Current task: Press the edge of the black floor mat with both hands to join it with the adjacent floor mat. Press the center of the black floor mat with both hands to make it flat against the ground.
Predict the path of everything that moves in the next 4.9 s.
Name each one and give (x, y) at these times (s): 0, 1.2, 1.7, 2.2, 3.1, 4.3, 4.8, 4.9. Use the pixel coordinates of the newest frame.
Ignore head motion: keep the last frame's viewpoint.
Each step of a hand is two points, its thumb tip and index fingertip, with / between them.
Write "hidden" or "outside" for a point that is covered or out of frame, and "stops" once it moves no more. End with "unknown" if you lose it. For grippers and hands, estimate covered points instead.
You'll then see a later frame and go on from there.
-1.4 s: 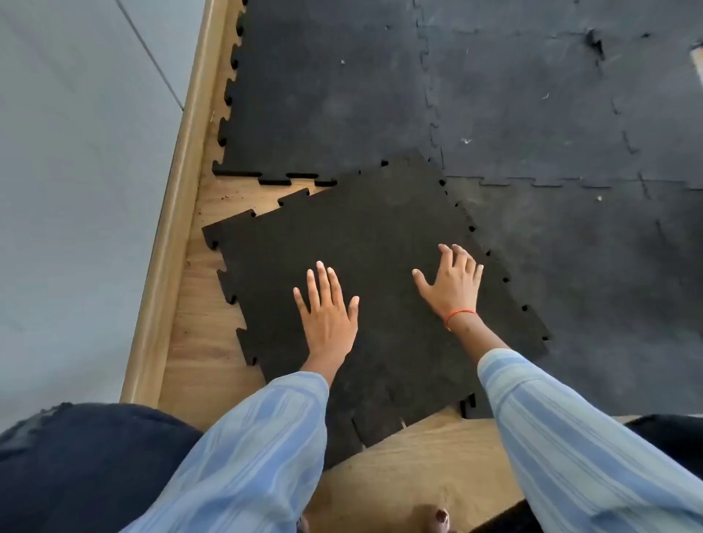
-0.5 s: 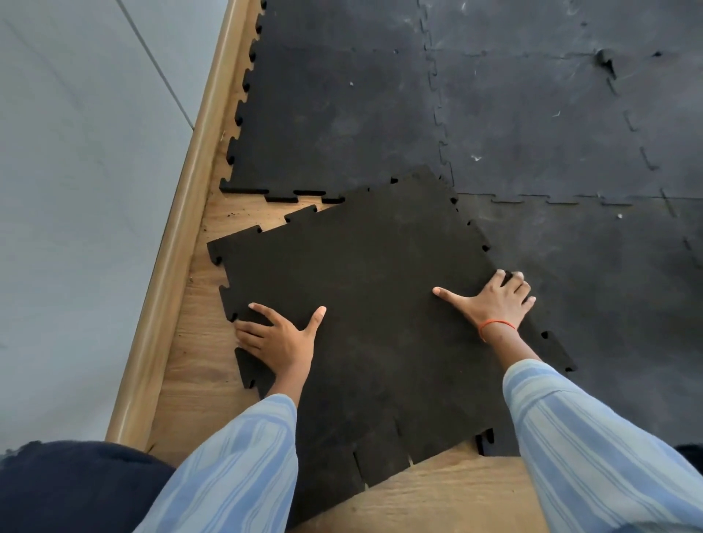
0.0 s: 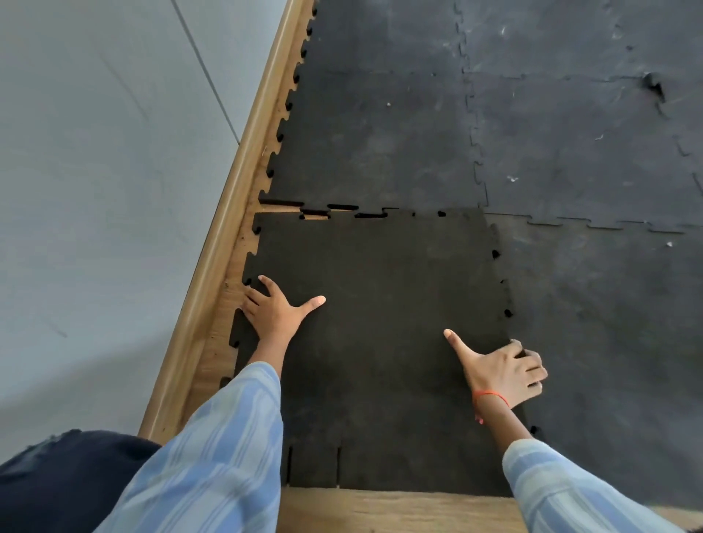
black interlocking floor mat tile: (371, 335) (366, 329) (357, 327) (353, 327) (356, 323) (360, 324) stops
left hand: (321, 295)/(259, 275) (311, 252)/(259, 264) (362, 297)/(314, 273) (368, 303)/(314, 274) (375, 297)/(320, 272) (323, 278)/(273, 261) (321, 277)/(266, 261) (323, 280)/(266, 261)
right hand: (448, 332)/(514, 350) (474, 320)/(509, 327) (469, 346)/(500, 345) (463, 347)/(506, 344) (464, 343)/(502, 336) (469, 303)/(507, 290) stops

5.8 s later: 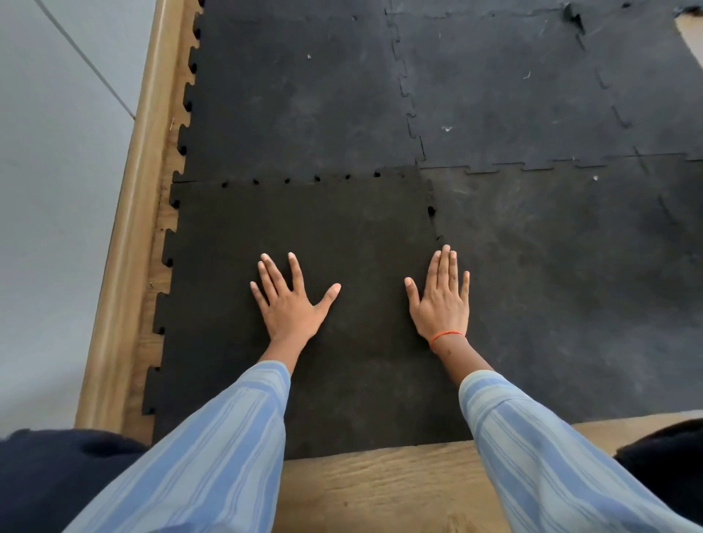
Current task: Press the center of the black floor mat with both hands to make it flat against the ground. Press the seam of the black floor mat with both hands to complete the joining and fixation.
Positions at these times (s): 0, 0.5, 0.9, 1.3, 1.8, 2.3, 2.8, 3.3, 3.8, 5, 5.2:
left hand: (335, 285)/(286, 254) (336, 283)/(288, 252) (337, 287)/(288, 256) (337, 282)/(289, 252) (339, 283)/(290, 255) (372, 295)/(331, 265) (373, 295)/(330, 266) (373, 295)/(330, 266) (375, 294)/(337, 258) (370, 234)/(337, 184) (372, 227)/(337, 178)
right hand: (410, 280)/(442, 254) (407, 259)/(445, 233) (411, 246)/(452, 227) (403, 247)/(447, 223) (411, 272)/(444, 246) (416, 286)/(452, 257) (424, 331)/(451, 305) (428, 359)/(460, 335) (418, 294)/(444, 271) (399, 218)/(419, 193) (396, 217)/(417, 193)

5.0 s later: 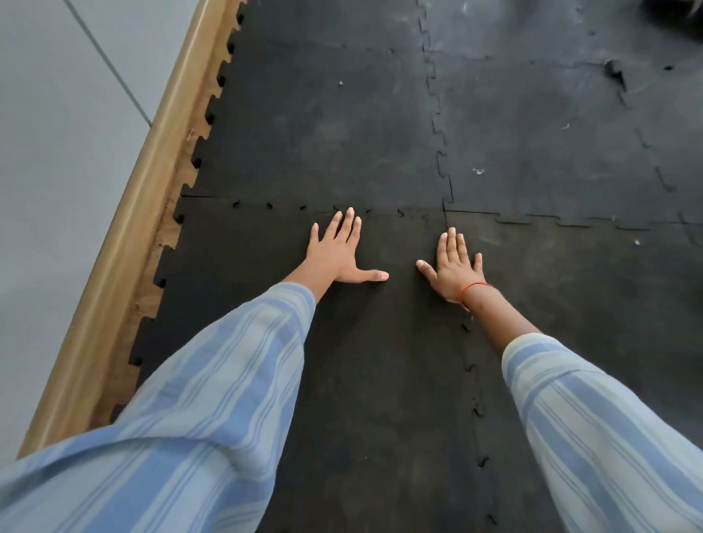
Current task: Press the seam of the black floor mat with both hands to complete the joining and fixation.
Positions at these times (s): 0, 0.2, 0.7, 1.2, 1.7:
left hand: (387, 276)/(355, 217) (389, 269)/(356, 210) (353, 267)/(322, 210) (329, 266)/(277, 213) (290, 259)/(233, 208)
right hand: (419, 261)/(444, 236) (417, 260)/(442, 235) (392, 242)/(414, 212) (339, 298)/(356, 226) (342, 291)/(376, 228)

